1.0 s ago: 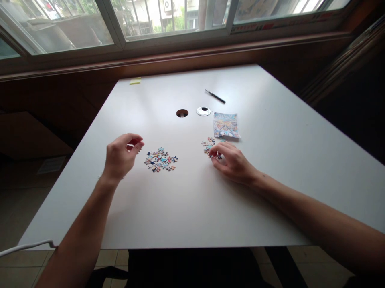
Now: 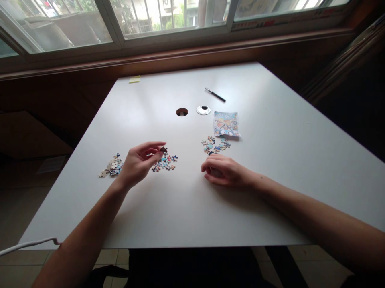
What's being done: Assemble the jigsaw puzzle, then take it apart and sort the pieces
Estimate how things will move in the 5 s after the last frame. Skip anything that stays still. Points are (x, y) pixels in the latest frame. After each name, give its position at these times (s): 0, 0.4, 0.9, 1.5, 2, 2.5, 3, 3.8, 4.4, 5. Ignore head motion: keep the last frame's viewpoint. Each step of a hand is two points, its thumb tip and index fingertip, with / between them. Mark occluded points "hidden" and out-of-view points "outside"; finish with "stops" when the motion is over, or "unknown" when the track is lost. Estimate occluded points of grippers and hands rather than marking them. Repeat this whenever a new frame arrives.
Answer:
dark jigsaw piece: (164, 150) (161, 147) (199, 189) (210, 155) (211, 155) (210, 153) hidden hidden hidden hidden
light blue jigsaw piece: hidden hidden hidden hidden (172, 164) (175, 161) (161, 154) (145, 145) (151, 149) (151, 148)
left hand: (165, 156)/(165, 146) (161, 152)/(160, 145) (196, 192)/(205, 192) (178, 162)/(179, 162) (175, 160)/(178, 160) (179, 166)/(177, 158) (145, 151)/(149, 142) (143, 146)/(144, 144) (148, 150)/(155, 151) (130, 165)/(125, 155)
right hand: (208, 175)/(205, 174) (208, 175)/(205, 174) (201, 189)/(199, 186) (215, 156)/(211, 155) (216, 158)/(212, 155) (215, 155)/(213, 155) (215, 155)/(212, 156) stops

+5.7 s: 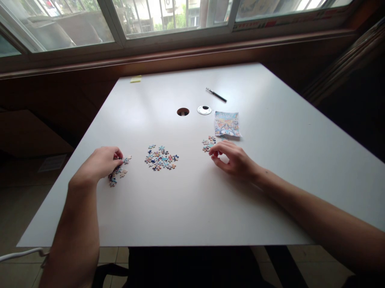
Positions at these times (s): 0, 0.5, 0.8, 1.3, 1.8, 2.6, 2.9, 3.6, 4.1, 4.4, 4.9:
dark patterned jigsaw piece: hidden hidden hidden hidden hidden (202, 166) (208, 157) (199, 169) (190, 170) stops
cream-backed jigsaw piece: hidden hidden hidden hidden hidden (193, 170) (193, 168) (191, 173) (189, 176) (188, 178) (194, 172)
left hand: (123, 162)/(122, 160) (124, 158)/(122, 156) (125, 151)/(122, 151) (124, 147)/(122, 144) (165, 155)/(160, 150) (195, 173)/(193, 168) (193, 170)/(192, 165) (207, 197)/(213, 200) (197, 199)/(210, 205) (186, 178)/(195, 180) (192, 170)/(191, 166)
right hand: (215, 157)/(211, 157) (215, 157)/(212, 157) (215, 157)/(211, 157) (215, 157)/(211, 158) (206, 173)/(204, 170) (204, 169)/(203, 166) (211, 160)/(208, 156) (204, 169)/(199, 169) (201, 165)/(197, 164) (203, 166)/(200, 165) (198, 174)/(198, 166)

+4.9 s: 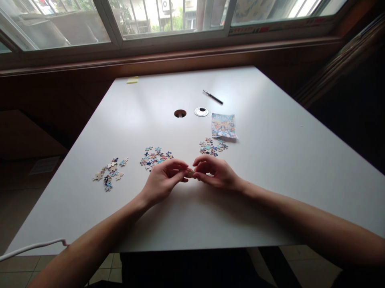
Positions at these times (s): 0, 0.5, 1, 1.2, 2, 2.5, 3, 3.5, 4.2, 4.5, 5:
dark patterned jigsaw piece: (187, 173) (186, 171) (185, 170) (180, 166) (177, 165) (176, 165) (177, 166) (182, 169) hidden hidden hidden
cream-backed jigsaw piece: (191, 174) (195, 172) (196, 171) (195, 171) (203, 166) (207, 151) (200, 165) (198, 167) (198, 169) (197, 170) (195, 178)
blue jigsaw piece: hidden hidden hidden hidden (195, 182) (211, 159) hidden hidden hidden hidden hidden
left hand: (189, 173)/(188, 168) (185, 169)/(183, 166) (183, 168)/(181, 164) (178, 164)/(177, 161) (180, 173)/(191, 174) (182, 169)/(181, 166) (183, 170)/(185, 161) (185, 176)/(187, 167) (150, 147)/(153, 144) (166, 150)/(168, 150) (193, 185)/(195, 180)
right hand: (196, 176)/(195, 168) (201, 175)/(199, 177) (201, 174)/(199, 176) (201, 173)/(199, 175) (206, 170)/(207, 168) (209, 153)/(209, 154) (205, 167)/(205, 169) (204, 170)/(204, 171) (203, 170)/(204, 173) (202, 171)/(203, 174) (199, 182)/(195, 181)

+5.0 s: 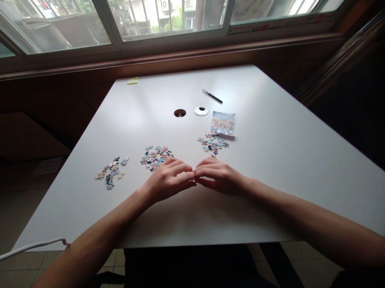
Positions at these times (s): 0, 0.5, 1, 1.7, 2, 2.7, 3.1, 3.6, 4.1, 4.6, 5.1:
multicolored jigsaw piece: hidden hidden hidden (127, 160) (125, 158) (159, 156) (172, 166) hidden hidden hidden hidden
left hand: (192, 183)/(195, 178) (152, 148)/(153, 147) (141, 151)/(142, 151) (128, 163)/(125, 160) (124, 159)/(124, 160) (154, 158)/(157, 149) (170, 172)/(175, 164) (181, 179)/(185, 172) (123, 163)/(125, 154) (121, 161)/(127, 157) (127, 157)/(129, 155)
right hand: (199, 180)/(195, 180) (203, 174)/(200, 175) (204, 173)/(202, 174) (204, 174)/(201, 174) (204, 173)/(201, 174) (204, 174)/(201, 174) (203, 174)/(201, 175) (201, 181)/(193, 178) (204, 166)/(202, 165) stops

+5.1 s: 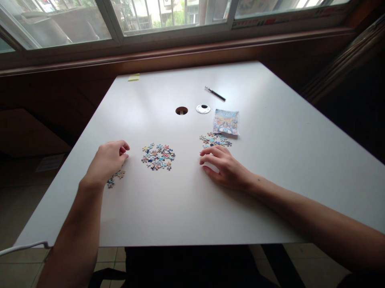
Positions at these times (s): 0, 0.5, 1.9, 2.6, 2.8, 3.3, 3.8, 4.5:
multicolored jigsaw piece: (125, 154) (133, 148) (141, 153) (147, 154) hidden hidden hidden hidden
navy and white jigsaw piece: hidden hidden hidden hidden hidden hidden (129, 159) (140, 152)
left hand: (127, 155)/(129, 152) (132, 147)/(135, 146) (141, 154)/(142, 154) (146, 155)/(146, 157) (129, 156)/(128, 152) (125, 160)/(127, 154) (131, 154)/(130, 155) (142, 149)/(143, 149)

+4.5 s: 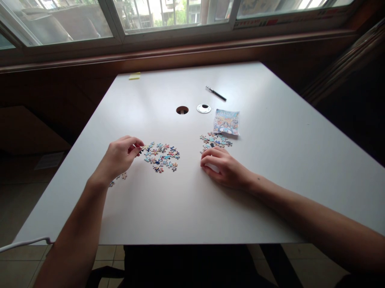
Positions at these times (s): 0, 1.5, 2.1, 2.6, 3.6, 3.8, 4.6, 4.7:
navy and white jigsaw piece: (141, 150) (146, 147) (196, 184) (206, 170) hidden hidden hidden (208, 166)
pale patterned jigsaw piece: hidden hidden hidden hidden (143, 162) (140, 161) (189, 185) (205, 195)
left hand: (142, 148)/(143, 148) (147, 151)/(145, 145) (185, 185)/(192, 186) (188, 191)/(193, 194) (143, 160)/(145, 162) (139, 160)/(140, 162) (185, 185)/(188, 182) (197, 197)/(193, 203)
right hand: (206, 167)/(204, 169) (206, 167)/(204, 169) (201, 189)/(198, 182) (208, 170)/(208, 171) (211, 167)/(210, 169) (211, 167)/(210, 169) (204, 189)/(204, 186) (203, 198)/(202, 195)

